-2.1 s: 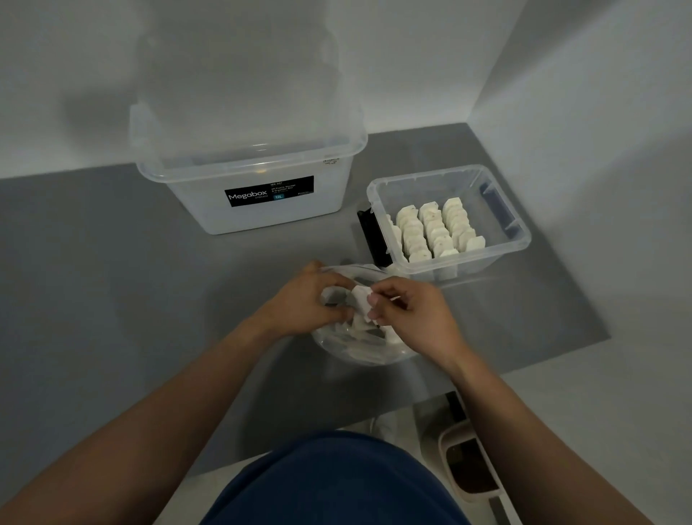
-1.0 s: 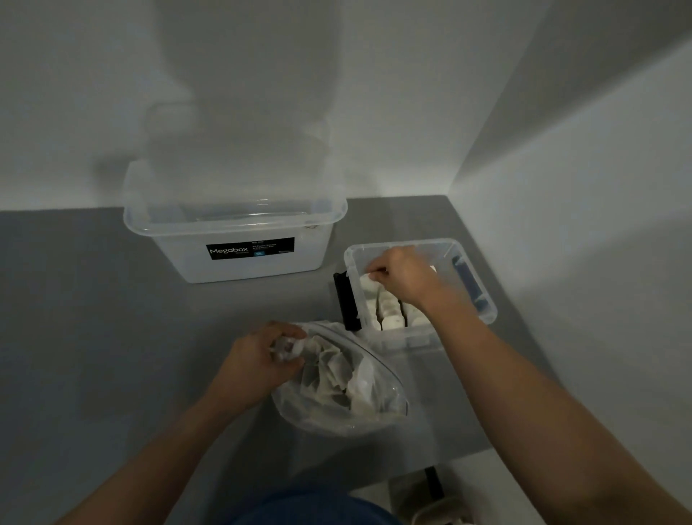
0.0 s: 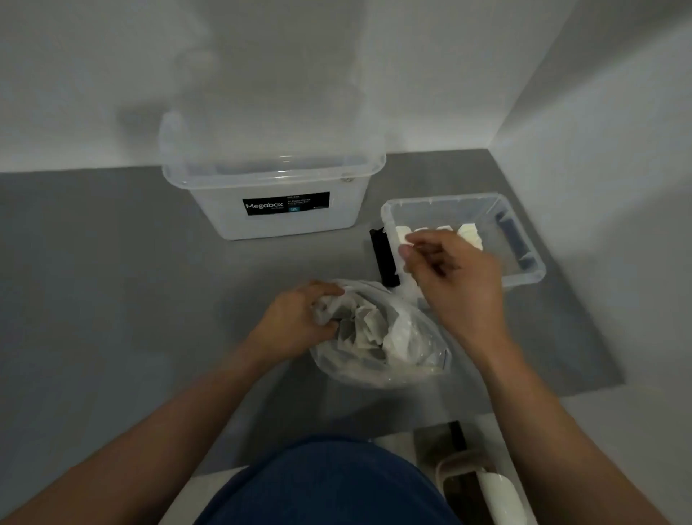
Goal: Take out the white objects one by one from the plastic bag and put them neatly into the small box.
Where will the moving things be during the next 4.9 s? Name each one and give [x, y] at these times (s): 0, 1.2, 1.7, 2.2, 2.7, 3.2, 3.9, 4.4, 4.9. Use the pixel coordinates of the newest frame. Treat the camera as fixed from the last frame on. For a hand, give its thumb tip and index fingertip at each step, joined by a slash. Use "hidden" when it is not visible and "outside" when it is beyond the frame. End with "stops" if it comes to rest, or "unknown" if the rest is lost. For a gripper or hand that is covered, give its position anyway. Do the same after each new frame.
clear plastic bag: [379, 336] [367, 349] [361, 347] [359, 348] [361, 349] [376, 340] [374, 339] [374, 340] [357, 347]
white sachet: hidden hidden hidden [361, 316] [366, 324] [408, 265] [404, 243] hidden hidden
white sachet: hidden [354, 332] [352, 328] [352, 333] [349, 334] [352, 319] [348, 317] stops
left hand: [337, 327]/[341, 291] [343, 336]/[347, 322] [338, 322]/[343, 315] [342, 328]/[349, 323] [341, 327]/[348, 320] [340, 315]/[340, 314] [344, 318]/[333, 320] [336, 318]/[331, 313] [338, 335]/[339, 315]
right hand: [406, 250]/[407, 239] [368, 330]/[366, 326] [372, 340]/[365, 314] [373, 325]/[372, 318] [359, 321]/[360, 322] [421, 257]/[424, 252] [406, 238]/[402, 236] [407, 251]/[402, 242] [355, 321]/[349, 320]

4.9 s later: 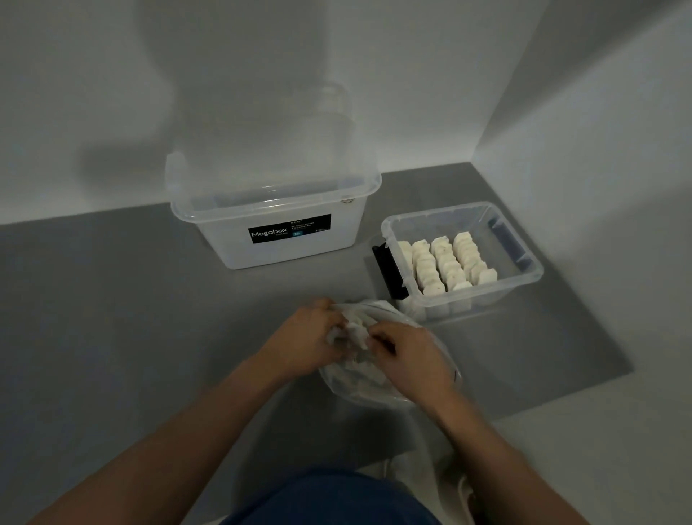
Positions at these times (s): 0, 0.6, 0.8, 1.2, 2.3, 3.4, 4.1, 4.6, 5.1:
clear plastic bag: [373, 363] [373, 362] [385, 354] [387, 342] [366, 360] [375, 362] [404, 356] [406, 353] [395, 363]
white sachet: [358, 333] [366, 330] [388, 309] [418, 247] hidden hidden hidden hidden hidden
white sachet: hidden hidden hidden hidden [368, 364] [378, 354] [451, 231] [412, 277] hidden
left hand: [354, 352]/[352, 332] [359, 346]/[355, 334] [348, 338]/[350, 322] [355, 333]/[342, 311] [322, 368]/[341, 337] [347, 373]/[350, 332] [382, 357]/[362, 320] [376, 358]/[354, 321] [357, 365]/[367, 339]
right hand: [369, 337]/[363, 336] [376, 327]/[370, 321] [399, 297]/[394, 293] [426, 233]/[422, 235] [384, 356]/[378, 347] [393, 350]/[391, 348] [467, 223]/[463, 225] [414, 268]/[412, 271] [393, 326]/[386, 324]

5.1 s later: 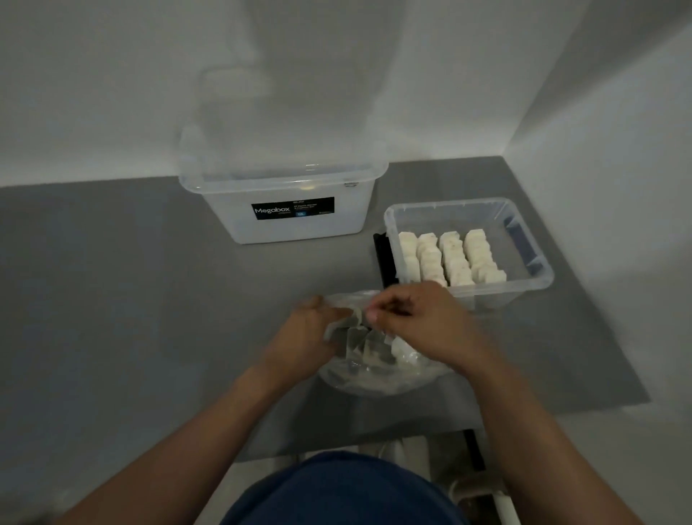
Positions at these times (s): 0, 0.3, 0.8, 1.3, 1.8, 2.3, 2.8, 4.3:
clear plastic bag: [376, 352] [368, 355] [370, 351] [371, 352] [372, 358] [382, 345] [384, 341] [366, 342]
white sachet: hidden hidden hidden [363, 346] [354, 341] [392, 274] [417, 266] hidden
left hand: [338, 348]/[352, 325] [347, 349]/[352, 328] [350, 340]/[351, 331] [344, 342]/[338, 348] [343, 345]/[343, 345] [348, 334]/[351, 309] [340, 324]/[344, 298] [344, 335]/[345, 302]
right hand: [372, 314]/[366, 311] [369, 339]/[367, 329] [359, 343]/[355, 340] [384, 353]/[384, 363] [365, 329]/[356, 325] [417, 261]/[411, 256] [429, 251]/[420, 257] [363, 326]/[366, 320]

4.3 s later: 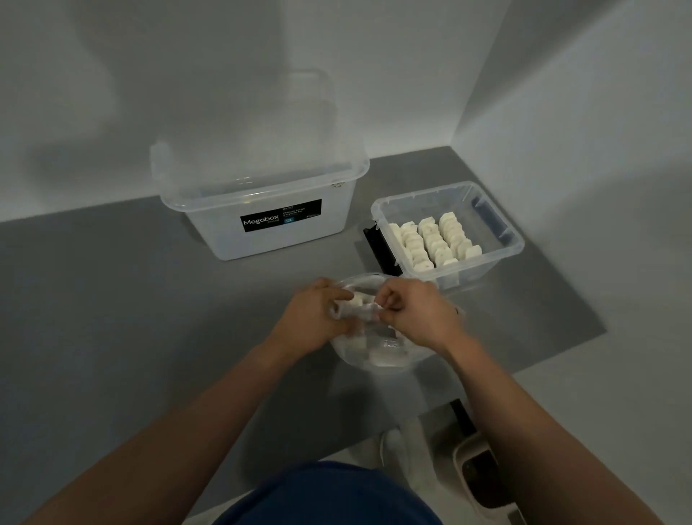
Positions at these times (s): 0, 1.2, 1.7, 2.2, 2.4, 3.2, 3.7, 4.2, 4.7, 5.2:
clear plastic bag: [381, 330] [380, 330] [389, 319] [388, 319] [387, 318] [374, 328] [363, 335] [371, 333] [371, 331] [379, 331]
white sachet: [367, 312] [368, 294] [428, 204] [412, 233] stops
white sachet: hidden hidden [354, 322] [354, 322] [354, 322] [356, 317] [357, 314] [365, 314] [367, 296] [367, 299]
left hand: [359, 328]/[352, 298] [356, 314]/[354, 291] [361, 299]/[355, 277] [360, 303]/[350, 282] [358, 316]/[352, 282] [359, 354]/[347, 292] [345, 339]/[343, 299] [353, 318]/[346, 314] [360, 313]/[355, 306] [360, 309]/[356, 303]
right hand: [376, 316]/[378, 309] [382, 277]/[377, 276] [441, 190]/[436, 194] [416, 216]/[416, 220] [416, 209]/[417, 206] [343, 341]/[344, 333] [372, 314]/[369, 315] [374, 314]/[367, 293] [368, 309]/[370, 304] [379, 291]/[375, 288]

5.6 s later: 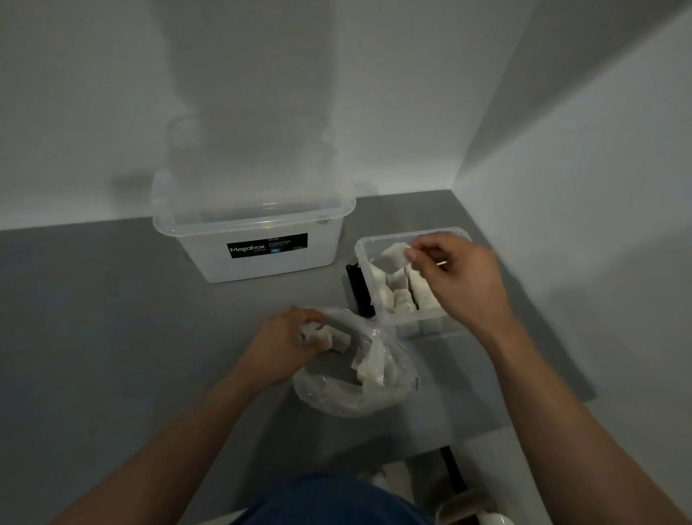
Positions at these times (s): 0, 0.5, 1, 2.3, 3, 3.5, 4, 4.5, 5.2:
clear plastic bag: [354, 365] [357, 358] [355, 358] [340, 384] [331, 381] [346, 365] [348, 359] [349, 358] [345, 366]
white sachet: [391, 259] [399, 273] stops
white sachet: hidden hidden hidden [326, 374] [321, 355] [373, 278] [388, 296] hidden hidden
left hand: [330, 341]/[326, 319] [331, 336]/[324, 311] [322, 343]/[323, 313] [313, 397]/[322, 355] [312, 368]/[314, 361] [311, 358]/[314, 332] [308, 347]/[315, 319] [298, 350]/[313, 320] [295, 360]/[316, 328]
right hand: [411, 252]/[407, 249] [408, 264]/[405, 269] [409, 258]/[406, 253] [327, 378]/[336, 376] [328, 352]/[327, 343] [390, 272]/[392, 270] [391, 294]/[391, 289] [387, 274]/[392, 266] [329, 335]/[332, 336]

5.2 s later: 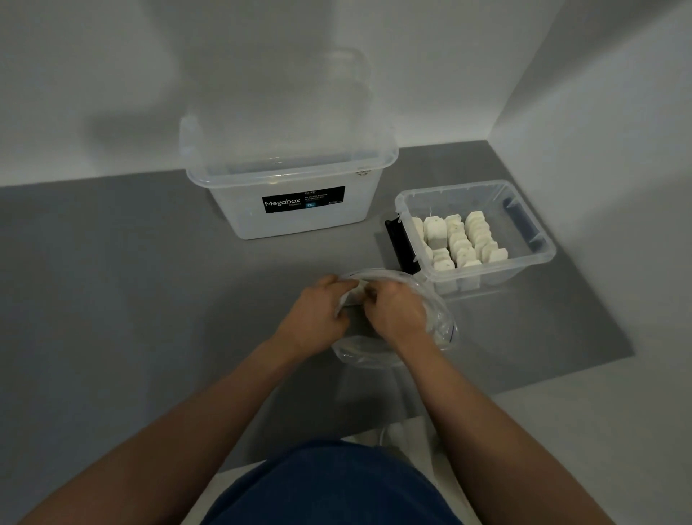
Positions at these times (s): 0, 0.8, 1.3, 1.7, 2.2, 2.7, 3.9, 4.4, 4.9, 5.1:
clear plastic bag: [389, 323] [375, 318] [391, 316] [395, 317] [396, 316] [387, 321] [393, 323] [388, 319] [387, 314] [397, 319]
white sachet: [357, 293] [374, 293] [429, 251] [470, 217] [442, 241] [442, 240] [442, 240] [442, 240] hidden hidden
white sachet: [368, 294] [368, 294] [368, 294] [368, 294] [368, 294] [368, 294] [361, 308] [360, 307] [399, 280] [452, 236]
left hand: [338, 316]/[357, 284] [340, 315]/[355, 285] [348, 305]/[351, 272] [354, 306]/[356, 274] [356, 312]/[355, 278] [351, 315]/[357, 281] [352, 313]/[359, 282] [350, 309]/[355, 284] [350, 308]/[354, 272] [357, 311]/[357, 274]
right hand: [368, 292]/[369, 293] [392, 286]/[389, 286] [455, 244]/[452, 247] [491, 205]/[484, 209] [451, 226]/[447, 229] [397, 293]/[390, 291] [361, 303]/[376, 313] [363, 306]/[358, 300] [416, 274]/[413, 275] [478, 223]/[477, 225]

